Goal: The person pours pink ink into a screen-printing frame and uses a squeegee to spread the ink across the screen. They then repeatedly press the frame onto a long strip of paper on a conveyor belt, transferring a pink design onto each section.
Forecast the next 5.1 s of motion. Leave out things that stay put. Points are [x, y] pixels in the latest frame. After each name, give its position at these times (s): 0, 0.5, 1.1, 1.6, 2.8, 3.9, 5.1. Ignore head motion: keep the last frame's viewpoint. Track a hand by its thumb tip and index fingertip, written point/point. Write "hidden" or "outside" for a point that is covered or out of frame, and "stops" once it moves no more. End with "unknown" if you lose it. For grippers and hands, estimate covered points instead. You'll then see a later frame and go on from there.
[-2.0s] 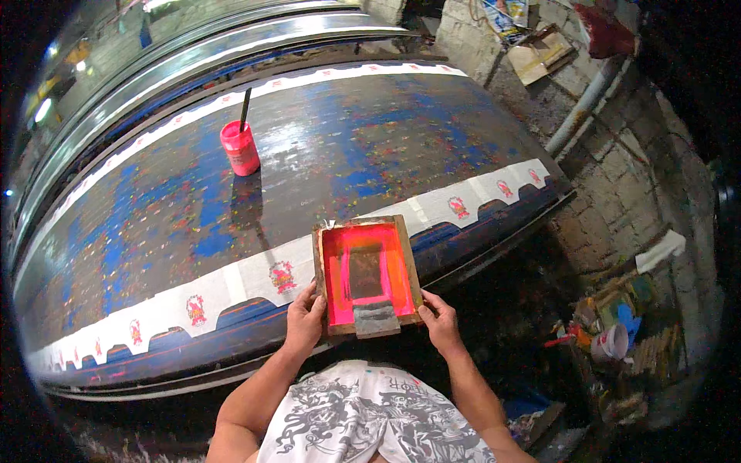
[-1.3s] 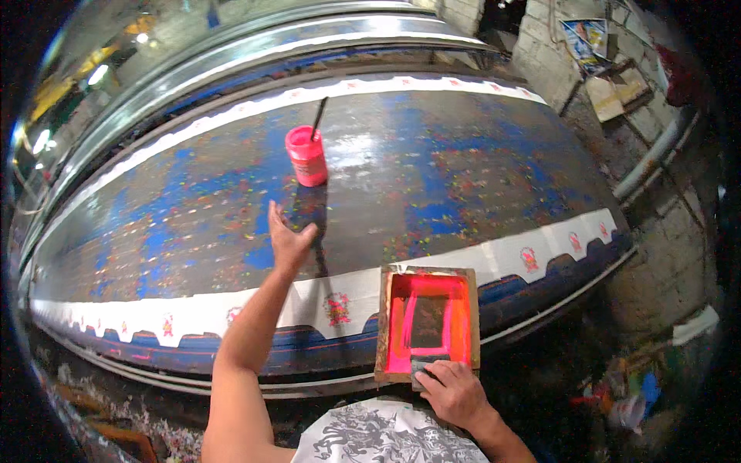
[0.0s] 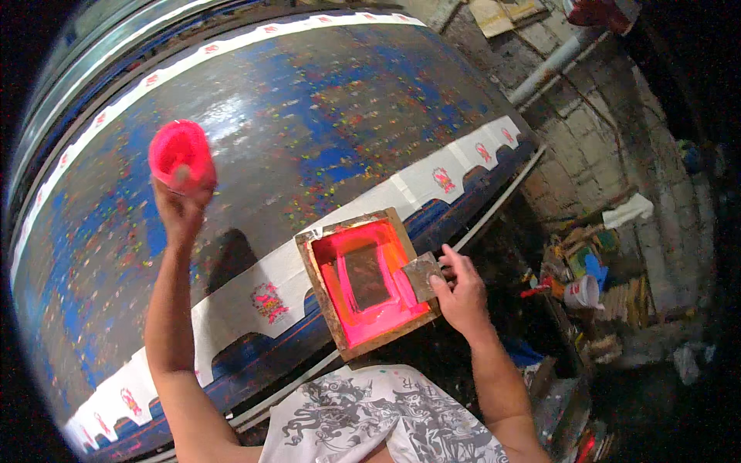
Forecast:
pink ink jar: [182, 159] [304, 299] [386, 320] [418, 319] [407, 325] [357, 324] [189, 178]
long stirring stick: hidden [369, 338] [395, 302] [420, 305] [443, 314] [517, 326] [223, 97]
left hand: [205, 179]/[172, 157] [280, 295]/[261, 260] [317, 306]/[360, 280] [349, 318]/[392, 283] [334, 323]/[373, 290] [302, 323]/[304, 303] [230, 193]/[189, 171]
right hand: [433, 279]/[445, 246] [425, 384]/[431, 364] [474, 325]/[481, 321] [479, 319]/[483, 309] [461, 318]/[459, 311] [516, 313]/[511, 309] [512, 296]/[525, 273]

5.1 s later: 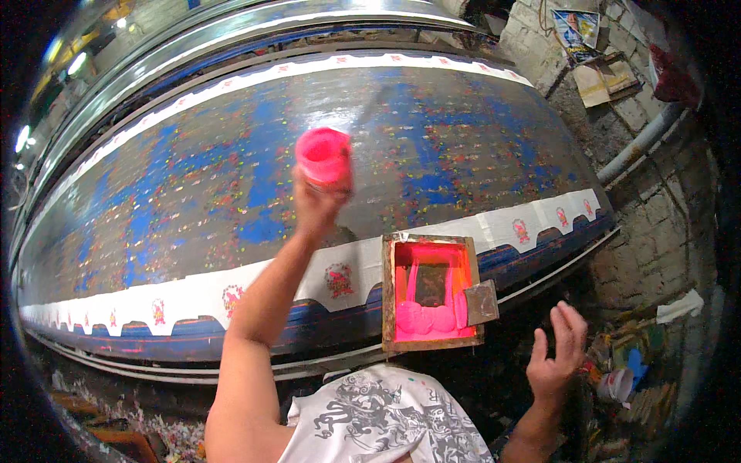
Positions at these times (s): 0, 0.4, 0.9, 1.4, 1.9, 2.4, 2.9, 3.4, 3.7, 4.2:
wooden screen-printing frame: [432, 292] [432, 292] [432, 292] [426, 292] [390, 309] [228, 375] [171, 399] [116, 398] [104, 397] [78, 363]
small gray squeegee: [480, 302] [480, 302] [453, 327] [410, 351] stops
pink ink jar: [324, 161] [256, 153] [274, 164] [274, 164] [274, 164] [274, 164] [274, 164] hidden hidden hidden
long stirring stick: [367, 113] [254, 100] [289, 103] [289, 103] [289, 103] [289, 103] hidden hidden hidden hidden
left hand: [347, 186]/[319, 158] [277, 167]/[244, 156] [338, 296]/[311, 256] [386, 321]/[365, 289] [355, 380]/[305, 349] [251, 448]/[237, 423] [193, 444]/[187, 438] [125, 421]/[130, 425] [110, 416]/[113, 420] [77, 382]/[77, 380]
right hand: [540, 331]/[554, 307] [491, 323]/[511, 297] [465, 329]/[467, 315] [467, 348]/[469, 335] [483, 313]/[444, 299] [263, 394]/[248, 368] [170, 379]/[171, 387] [109, 368]/[113, 378] [96, 369]/[104, 379] [78, 339]/[82, 349]

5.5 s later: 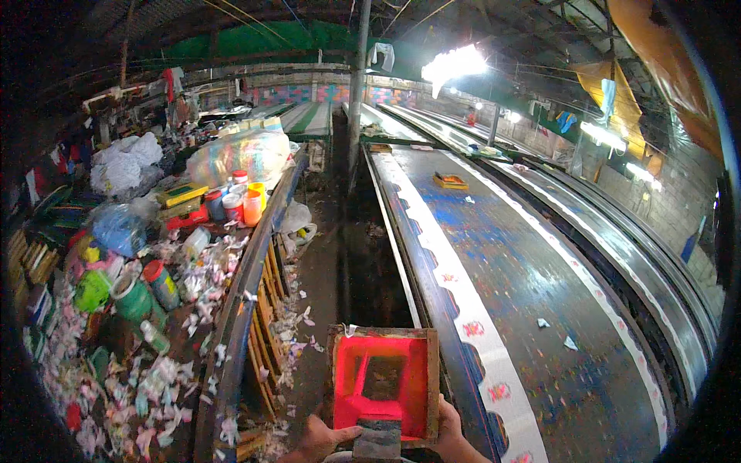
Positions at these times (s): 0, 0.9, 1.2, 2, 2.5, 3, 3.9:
wooden screen-printing frame: [383, 383] [333, 216] [346, 193] [329, 158] [336, 148] [322, 138] [306, 133]
left hand: [361, 425]/[351, 413] [324, 229]/[316, 230] [334, 200]/[326, 203] [326, 160]/[321, 162] [332, 152]/[327, 153] [325, 140]/[318, 143] [317, 136]/[309, 137]
right hand: [434, 396]/[418, 388] [363, 219]/[353, 225] [371, 198]/[361, 202] [346, 158]/[340, 164] [350, 148]/[346, 152] [334, 135]/[330, 140] [315, 133]/[309, 135]

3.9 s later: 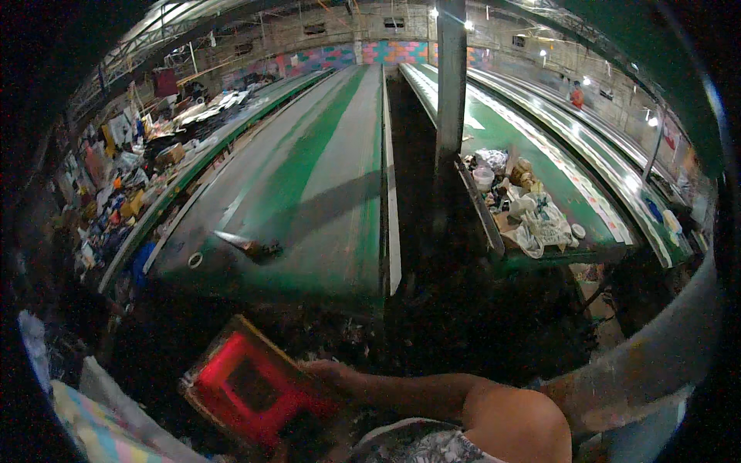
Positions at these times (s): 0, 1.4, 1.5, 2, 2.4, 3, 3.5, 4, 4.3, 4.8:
wooden screen-printing frame: [259, 388] [488, 248] [511, 251] [586, 279] [608, 273] [648, 283] [659, 280] [647, 224] [637, 208] [629, 212]
left hand: [314, 421]/[278, 401] [467, 271]/[454, 257] [486, 270]/[475, 257] [565, 281]/[563, 270] [596, 270]/[593, 264] [634, 287]/[631, 278] [652, 275]/[647, 275] [645, 232]/[637, 230] [641, 219]/[633, 219] [638, 225]/[630, 226]
right hand: [304, 368]/[282, 374] [516, 261]/[501, 257] [541, 267]/[527, 263] [603, 307]/[594, 302] [619, 303]/[609, 302] [660, 303]/[651, 301] [669, 302]/[665, 299] [672, 279]/[667, 281] [674, 266]/[670, 267] [657, 254]/[656, 249]

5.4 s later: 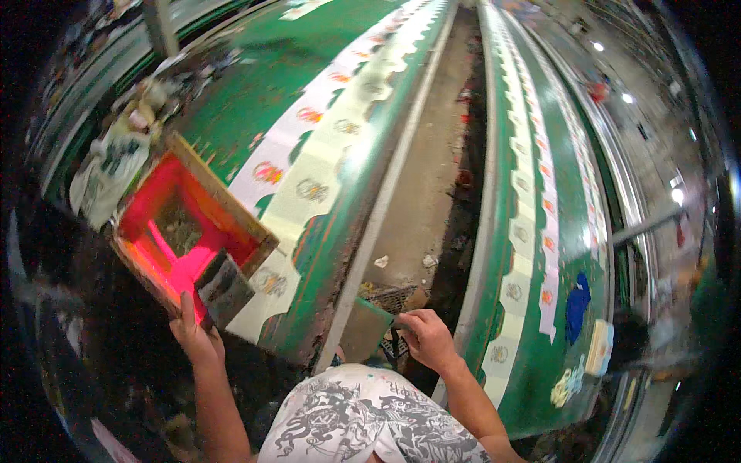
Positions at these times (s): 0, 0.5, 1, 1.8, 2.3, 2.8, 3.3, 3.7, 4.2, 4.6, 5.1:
wooden screen-printing frame: [189, 229] [206, 262] [205, 226] [260, 275] [276, 287] stops
small gray squeegee: [223, 289] [223, 289] [223, 289] [223, 289] [223, 289] [307, 308] [302, 302] [296, 299] [254, 281] [305, 303] [252, 275]
left hand: [184, 295]/[187, 288] [220, 322]/[207, 317] [217, 292]/[199, 294] [265, 326]/[242, 325] [277, 331]/[271, 332] [277, 329]/[272, 332] [278, 325]/[275, 329] [279, 324]/[277, 328] [282, 325]/[278, 328] [278, 324]/[263, 324] [275, 326]/[262, 320]
right hand: [405, 334]/[403, 319] [306, 257]/[294, 235] [279, 188]/[257, 177] [317, 245]/[299, 236] [320, 254]/[308, 247] [344, 295]/[319, 294] [327, 285]/[300, 292] [317, 275]/[294, 286] [276, 268]/[254, 274] [328, 287]/[305, 298] [266, 263]/[244, 269]

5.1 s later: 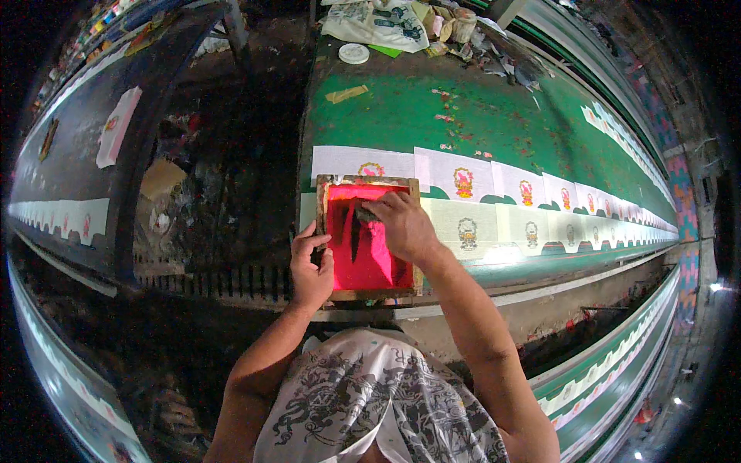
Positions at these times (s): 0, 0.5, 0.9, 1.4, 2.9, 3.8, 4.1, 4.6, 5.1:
wooden screen-printing frame: [368, 236] [369, 238] [369, 236] [451, 238] [454, 239] [458, 236] [458, 238] [462, 237] [512, 235]
small gray squeegee: [369, 213] [370, 278] [372, 287] [372, 287] [465, 213] [465, 214] [466, 267] [468, 282] [516, 278]
left hand: [326, 251]/[327, 237] [329, 256]/[326, 238] [325, 258]/[326, 251] [407, 256]/[409, 251] [420, 257]/[420, 256] [423, 253]/[422, 253] [424, 254]/[424, 253] [419, 257]/[421, 254] [478, 253]/[482, 251]
right hand: [385, 221]/[370, 201] [378, 300]/[362, 277] [402, 298]/[409, 270] [485, 283]/[492, 263] [478, 225]/[467, 206] [477, 224]/[465, 206] [475, 282]/[462, 264] [485, 292]/[487, 271] [535, 282]/[539, 265]

